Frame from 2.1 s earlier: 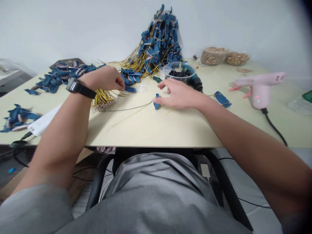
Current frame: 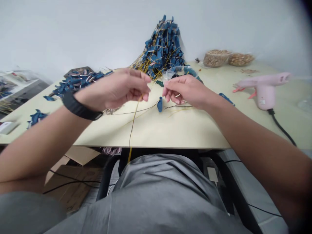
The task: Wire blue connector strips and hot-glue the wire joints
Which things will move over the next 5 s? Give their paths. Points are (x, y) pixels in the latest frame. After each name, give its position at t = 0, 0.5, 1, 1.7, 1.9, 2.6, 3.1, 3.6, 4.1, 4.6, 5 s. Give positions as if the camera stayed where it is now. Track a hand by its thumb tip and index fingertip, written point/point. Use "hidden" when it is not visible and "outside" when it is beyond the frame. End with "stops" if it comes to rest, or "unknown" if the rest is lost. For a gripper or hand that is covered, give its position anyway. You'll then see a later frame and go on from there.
yellow and black wire lead: (133, 127) (141, 130) (142, 135) (134, 124) (131, 119) (140, 130) (141, 130) (130, 122) stops
left hand: (146, 90)/(148, 82) (162, 108)/(158, 97) (164, 109)/(157, 112) (162, 104)/(155, 105) (160, 105)/(151, 108) (135, 115)/(140, 106) (156, 97)/(151, 105) (159, 108)/(155, 111) (162, 109)/(157, 112) (163, 115)/(161, 96) (162, 114)/(161, 99)
right hand: (152, 79)/(165, 95) (154, 104)/(164, 107) (155, 105)/(162, 108) (153, 101)/(164, 102) (155, 100)/(167, 102) (155, 107)/(168, 108) (155, 103)/(166, 105) (157, 104)/(163, 104) (161, 108)/(163, 108) (164, 107)/(165, 107) (164, 108)/(165, 109)

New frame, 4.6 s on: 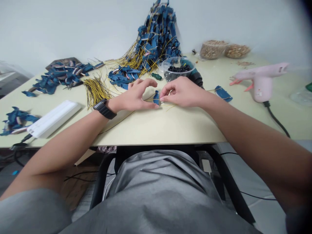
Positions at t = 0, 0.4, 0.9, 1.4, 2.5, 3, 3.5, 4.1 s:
left hand: (160, 110)/(157, 89) (159, 108)/(157, 93) (160, 107)/(154, 102) (158, 99)/(155, 102) stops

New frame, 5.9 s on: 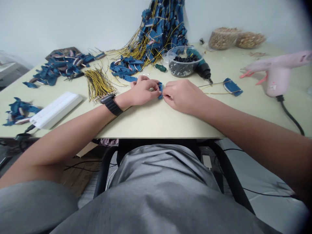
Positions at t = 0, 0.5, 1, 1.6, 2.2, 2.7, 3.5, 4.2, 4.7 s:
left hand: (158, 95)/(158, 95) (161, 93)/(158, 96) (162, 99)/(157, 96) (162, 94)/(157, 96) (160, 96)/(157, 96) (160, 95)/(158, 96) (160, 99)/(156, 96) (161, 100)/(156, 96) (161, 103)/(156, 88)
right hand: (165, 95)/(163, 100) (164, 94)/(164, 98) (163, 93)/(161, 96) (168, 90)/(165, 92) (163, 89)/(164, 91) (166, 92)/(163, 94) (162, 91)/(162, 94) (165, 92)/(165, 92) (162, 89)/(168, 93)

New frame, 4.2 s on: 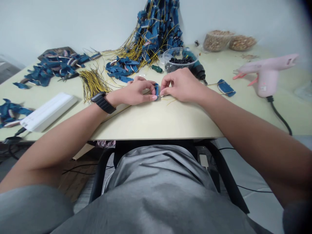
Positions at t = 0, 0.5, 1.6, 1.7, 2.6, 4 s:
yellow and black wire lead: (122, 111) (122, 111) (155, 131) (156, 131) (155, 132) (123, 102)
left hand: (157, 101)/(153, 97) (157, 104)/(152, 89) (160, 77)/(158, 93) (160, 79)/(159, 94) (169, 102)/(155, 89) (155, 106)/(157, 89)
right hand: (161, 93)/(161, 93) (158, 90)/(164, 94) (155, 89)/(158, 91) (154, 89)/(158, 91) (160, 93)/(160, 94) (160, 89)/(156, 87)

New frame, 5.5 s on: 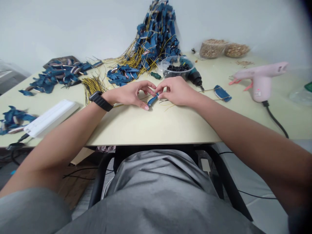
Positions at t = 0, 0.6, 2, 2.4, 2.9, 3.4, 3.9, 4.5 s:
left hand: (152, 112)/(158, 93) (151, 112)/(154, 98) (152, 97)/(153, 98) (154, 99)/(154, 98) (153, 99)/(155, 100) stops
right hand: (159, 97)/(153, 94) (156, 96)/(154, 94) (157, 96)/(154, 94) (156, 97)/(154, 94) (156, 97)/(155, 95) (159, 96)/(155, 95) (161, 95)/(161, 95) (161, 97)/(160, 98)

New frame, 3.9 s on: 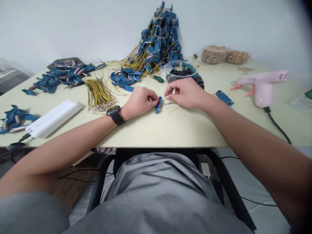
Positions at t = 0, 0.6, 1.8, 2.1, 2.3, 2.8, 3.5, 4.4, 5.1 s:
blue connector strip with lead: (159, 105) (159, 105) (158, 105) (159, 105) (159, 104) (160, 101) (160, 99) (161, 93) (164, 91)
left hand: (155, 102)/(157, 104) (155, 102)/(158, 104) (159, 118)/(161, 99) (162, 120)/(163, 99) (163, 121)/(163, 97) (166, 120)/(161, 92) (166, 121)/(162, 91) (168, 110)/(163, 80) (169, 106)/(165, 79)
right hand: (163, 98)/(163, 98) (163, 100)/(162, 101) (162, 100)/(163, 103) (163, 99)/(164, 103) (163, 99)/(164, 102) (164, 96)/(166, 99) (159, 97)/(168, 97) (160, 83)/(166, 91) (156, 77)/(162, 92)

